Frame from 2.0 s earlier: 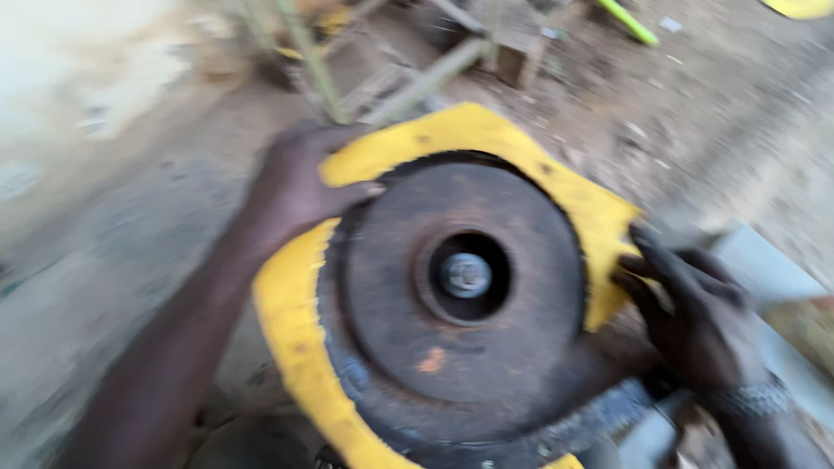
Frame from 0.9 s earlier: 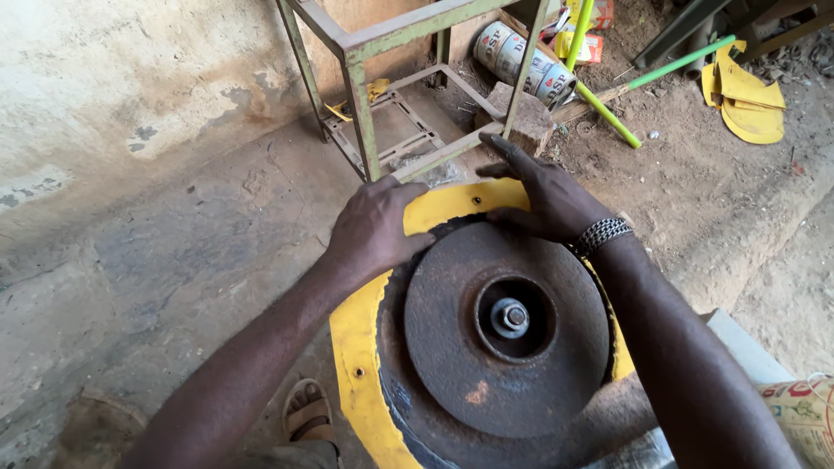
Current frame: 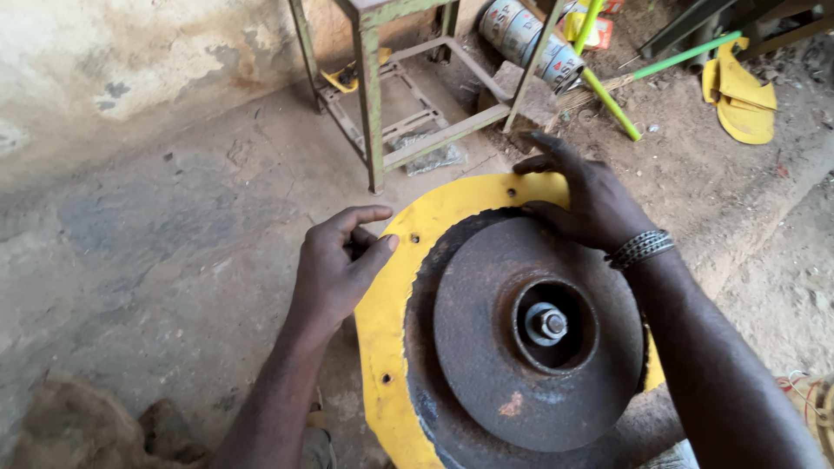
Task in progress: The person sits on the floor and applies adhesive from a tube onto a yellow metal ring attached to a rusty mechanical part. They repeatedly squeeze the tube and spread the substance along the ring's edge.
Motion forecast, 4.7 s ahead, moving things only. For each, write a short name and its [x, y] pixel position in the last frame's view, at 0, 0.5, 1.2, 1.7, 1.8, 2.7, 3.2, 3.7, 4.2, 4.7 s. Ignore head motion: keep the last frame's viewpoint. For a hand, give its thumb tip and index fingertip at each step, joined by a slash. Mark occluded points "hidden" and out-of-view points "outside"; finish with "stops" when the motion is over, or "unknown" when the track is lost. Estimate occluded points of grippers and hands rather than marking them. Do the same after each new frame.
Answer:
yellow ring-shaped gasket: [508, 332] [503, 335] [501, 355] [500, 375] [504, 371] [490, 357] [506, 340] stops
left hand: [396, 243]/[392, 217] [386, 261]/[384, 222] [380, 262]/[385, 252] [383, 269]/[389, 255] [383, 269]/[389, 257] [372, 268]/[383, 252] [373, 275]/[386, 257] [379, 276]/[388, 258] stops
right hand: [532, 211]/[527, 132] [524, 212]/[521, 137] outside outside outside outside outside outside outside/[602, 468] outside/[603, 467]

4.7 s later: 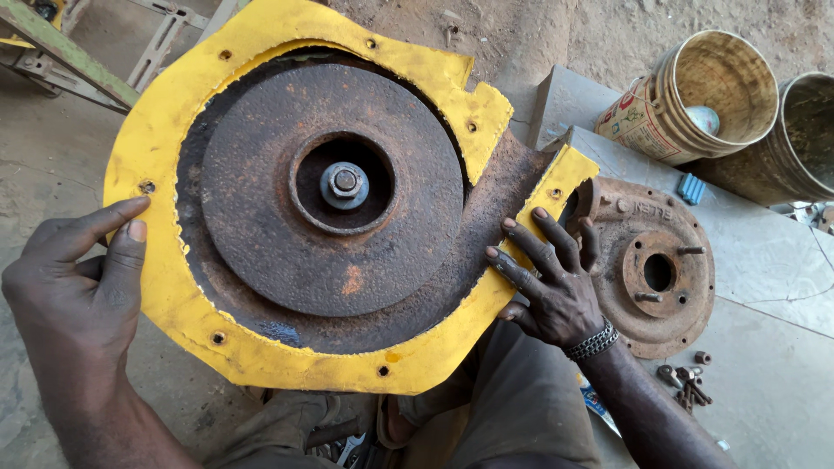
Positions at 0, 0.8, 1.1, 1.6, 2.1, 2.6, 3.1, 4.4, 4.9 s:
yellow ring-shaped gasket: [334, 198] [337, 201] [347, 207] [346, 211] [344, 215] [342, 206] [342, 210] [324, 208] [320, 210]
left hand: [140, 222]/[127, 197] [135, 227]/[130, 199] [141, 221]/[136, 193] [141, 221]/[133, 201] [147, 223]/[138, 202] [237, 304]/[157, 204] [315, 344]/[200, 297] [274, 334]/[199, 288] [246, 324]/[185, 276]
right hand: [492, 315]/[488, 251] [523, 278]/[522, 214] [521, 285]/[493, 267] [432, 383]/[399, 349] [424, 390]/[383, 353] [423, 387]/[384, 353] [413, 384]/[385, 352] [387, 376]/[377, 361] [391, 376]/[379, 361]

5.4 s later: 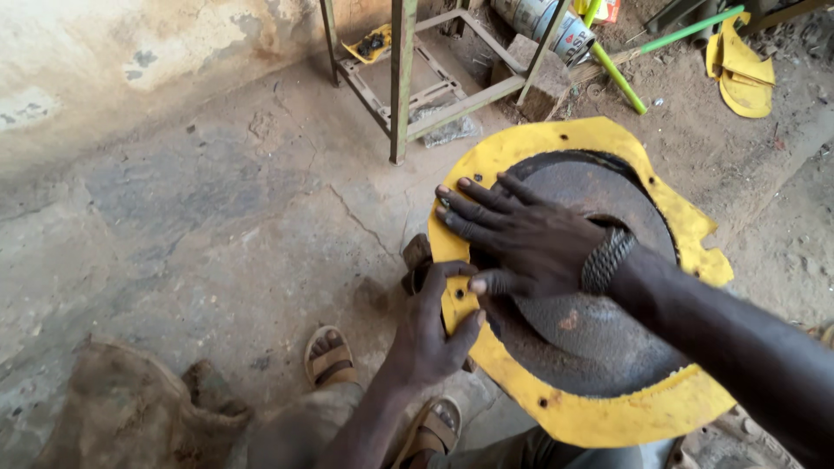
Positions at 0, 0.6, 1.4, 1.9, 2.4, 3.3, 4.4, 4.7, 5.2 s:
yellow ring-shaped gasket: [582, 280] [575, 283] [570, 284] [577, 282] [566, 285] [581, 285] [571, 272] [571, 272] [573, 254]
left hand: [482, 308]/[472, 267] [475, 315]/[465, 273] [472, 318]/[465, 274] [468, 315]/[461, 273] [468, 317]/[461, 275] [468, 306]/[457, 259] [292, 237]/[303, 232] [294, 269]/[281, 250] [554, 364]/[541, 333]
right hand: [471, 295]/[442, 202] [525, 189]/[517, 132] [562, 126]/[555, 84] [612, 95]/[617, 41] [604, 141]/[601, 101] [761, 269]/outside unknown

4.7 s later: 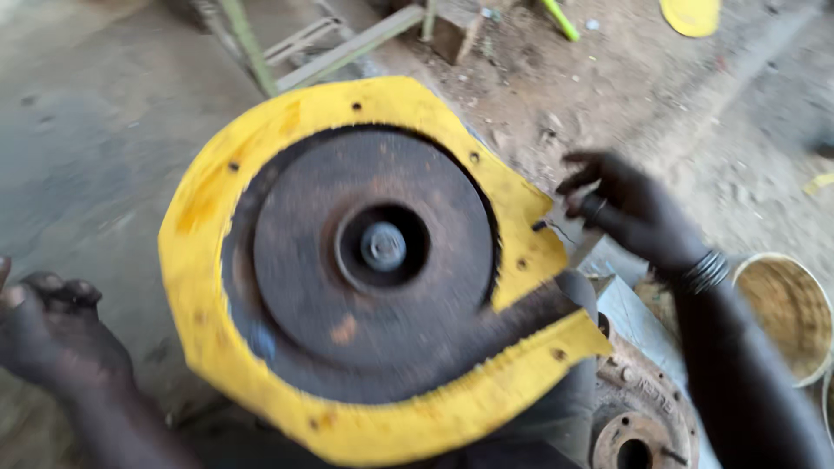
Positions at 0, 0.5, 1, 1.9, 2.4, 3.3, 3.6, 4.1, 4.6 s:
yellow ring-shaped gasket: [374, 267] [374, 246] [388, 259] [383, 261] [375, 263] [372, 265] [372, 266] [371, 264] [386, 258]
left hand: [21, 297]/[9, 273] [175, 451]/[117, 429] [436, 228]/[442, 164] [388, 92]/[393, 61] [381, 94]/[374, 67] [379, 90]/[373, 62] [376, 88]/[372, 61] [378, 83]/[372, 61] [310, 92]/[310, 57]
right hand: [566, 197]/[561, 153] [521, 228]/[528, 206] [525, 216]/[537, 190] [543, 238]/[555, 199] [530, 245]/[536, 224] [483, 241]/[476, 186] [482, 249]/[475, 185] [480, 247]/[477, 188] [478, 204]/[469, 175]

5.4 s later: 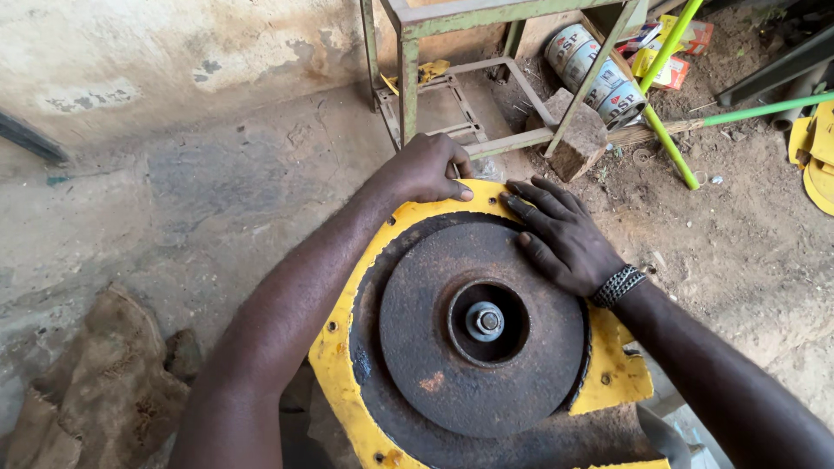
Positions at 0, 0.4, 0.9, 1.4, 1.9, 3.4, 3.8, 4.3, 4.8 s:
yellow ring-shaped gasket: [480, 345] [481, 347] [484, 344] [482, 342] [484, 342] [499, 338] [497, 331] [489, 328] [482, 328]
left hand: [468, 200]/[466, 179] [468, 200]/[469, 178] [466, 198]/[465, 179] [461, 195]/[451, 178] [423, 197]/[415, 167] [383, 255]/[384, 233] [384, 249]/[381, 222] [374, 247]/[345, 207] [361, 307]/[312, 258]
right hand: [521, 238]/[504, 194] [514, 229]/[494, 196] [512, 222]/[503, 188] [506, 219]/[500, 189] [511, 215]/[502, 186] [385, 312]/[379, 269] [310, 406]/[335, 316] [343, 453]/[361, 368] outside/[362, 386]

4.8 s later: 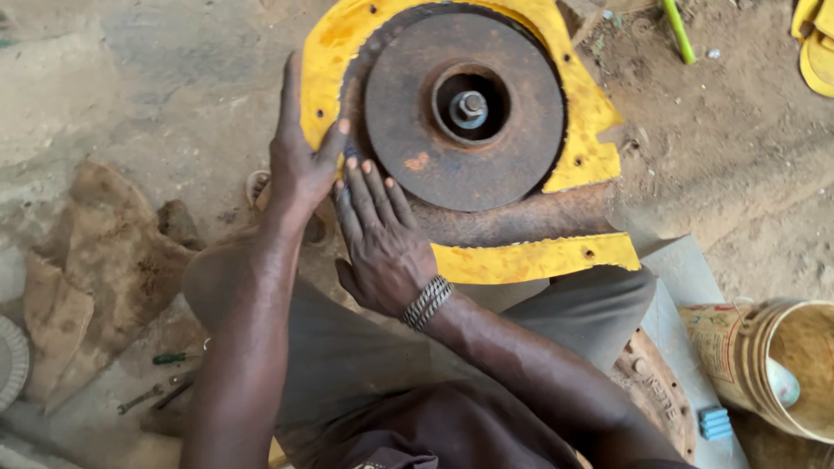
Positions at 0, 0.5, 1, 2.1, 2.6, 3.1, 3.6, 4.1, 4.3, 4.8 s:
left hand: [343, 122]/[288, 57] [337, 128]/[291, 65] [339, 131]/[293, 69] [333, 135]/[289, 71] [333, 135]/[288, 71] [332, 135]/[286, 74] [331, 135]/[285, 77] [329, 140]/[286, 79] [331, 137]/[289, 77] [536, 295]/[531, 240]
right hand: [346, 264]/[348, 186] [423, 288]/[393, 242] [473, 300]/[442, 264] [573, 280]/[583, 234] [574, 280]/[581, 240] [575, 279]/[585, 240] [581, 279]/[586, 237] [591, 288]/[596, 233] [587, 276]/[592, 232] [583, 276]/[588, 232]

